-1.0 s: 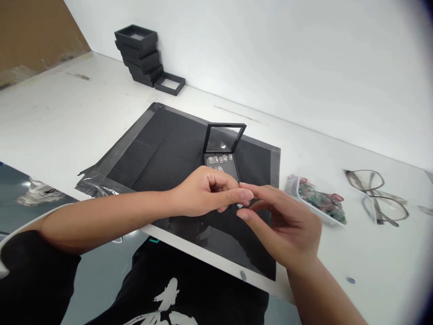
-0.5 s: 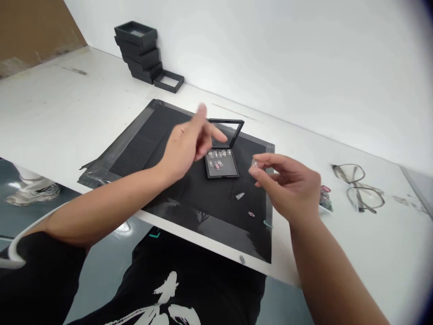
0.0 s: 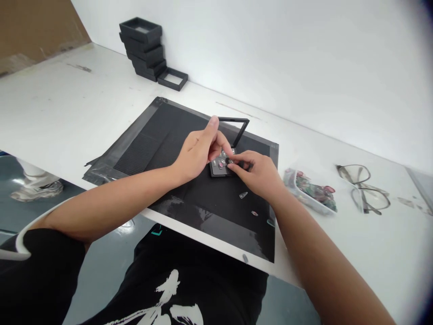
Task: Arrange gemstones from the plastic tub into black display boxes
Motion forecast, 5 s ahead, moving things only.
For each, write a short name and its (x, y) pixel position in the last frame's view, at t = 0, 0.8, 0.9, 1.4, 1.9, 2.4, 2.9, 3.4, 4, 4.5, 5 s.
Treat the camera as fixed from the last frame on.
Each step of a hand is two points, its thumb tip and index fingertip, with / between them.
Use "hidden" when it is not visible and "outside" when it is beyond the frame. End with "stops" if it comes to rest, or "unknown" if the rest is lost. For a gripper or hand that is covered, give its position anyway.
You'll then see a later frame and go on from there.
pale translucent gemstone: hidden hidden hidden (327, 291) (327, 291) (326, 291) (369, 301) hidden (352, 194) (241, 160) (236, 161)
left hand: (219, 110)/(230, 155) (223, 117)/(232, 162) (222, 117)/(232, 162) (233, 157)/(236, 181) (235, 162)/(238, 183) (230, 162)/(236, 177) (226, 161)/(236, 176) (228, 162)/(235, 182) (211, 204)/(234, 204) (228, 225)/(231, 201) (234, 188)/(233, 198)
right hand: (230, 164)/(227, 160) (231, 164)/(225, 162) (234, 164)/(228, 161) (314, 239)/(306, 236) (338, 303)/(347, 283) (321, 296)/(324, 284) (431, 316)/(402, 306) unknown

